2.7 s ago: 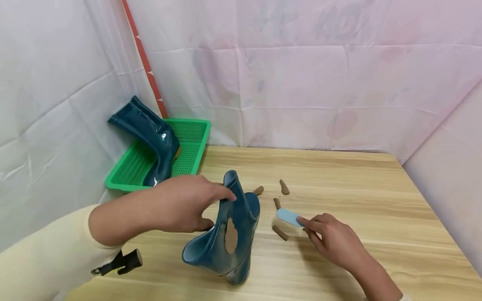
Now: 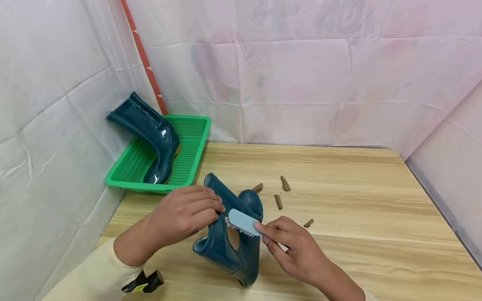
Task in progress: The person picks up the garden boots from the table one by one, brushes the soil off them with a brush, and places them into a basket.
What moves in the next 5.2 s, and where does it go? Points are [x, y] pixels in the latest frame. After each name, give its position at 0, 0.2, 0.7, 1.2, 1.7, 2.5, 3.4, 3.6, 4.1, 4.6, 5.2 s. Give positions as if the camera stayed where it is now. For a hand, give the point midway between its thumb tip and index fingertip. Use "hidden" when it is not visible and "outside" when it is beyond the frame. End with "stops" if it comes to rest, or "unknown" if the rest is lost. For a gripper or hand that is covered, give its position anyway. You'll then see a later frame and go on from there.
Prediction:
light blue brush: [248, 225] [248, 226] [251, 224] [247, 221] [247, 225] [249, 231] [247, 222] [247, 225] [249, 230] [251, 234] [258, 232]
right hand: [264, 234] [265, 235] [267, 235] [264, 230] [263, 234] [264, 241] [263, 233] [264, 236] [264, 240] [266, 242] [275, 242]

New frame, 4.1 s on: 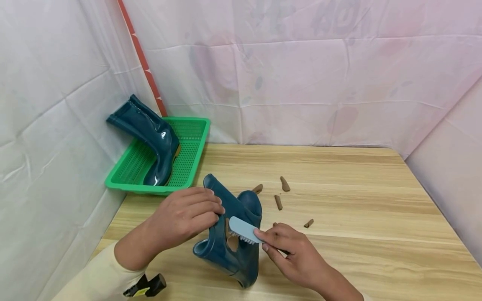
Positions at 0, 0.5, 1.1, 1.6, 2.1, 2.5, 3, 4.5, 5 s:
light blue brush: [249, 232] [250, 235] [258, 234] [261, 228] [254, 226] [247, 233] [249, 237] [258, 240] [261, 241]
large flat piece of brown soil: [231, 239] [231, 237] [235, 235] [235, 235] [236, 235] [234, 241] [233, 242] [237, 241] [241, 242]
right hand: [263, 242] [266, 244] [274, 243] [279, 238] [270, 237] [263, 242] [264, 246] [274, 250] [278, 250]

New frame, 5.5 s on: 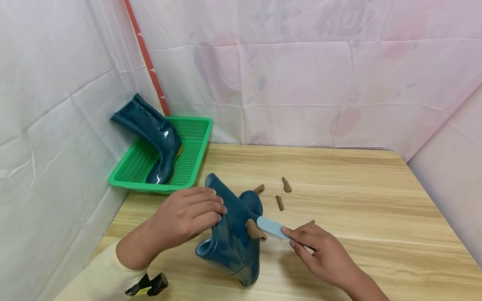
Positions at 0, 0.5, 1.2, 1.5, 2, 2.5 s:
dark teal rubber boot: [235, 234] [235, 234] [235, 234] [235, 234] [235, 232] [239, 224]
light blue brush: [276, 229] [285, 222] [315, 218] [320, 211] stops
large flat piece of brown soil: [255, 230] [267, 221] [299, 218] stops
right hand: [293, 240] [302, 232] [328, 229] [334, 225] [335, 218] [337, 220]

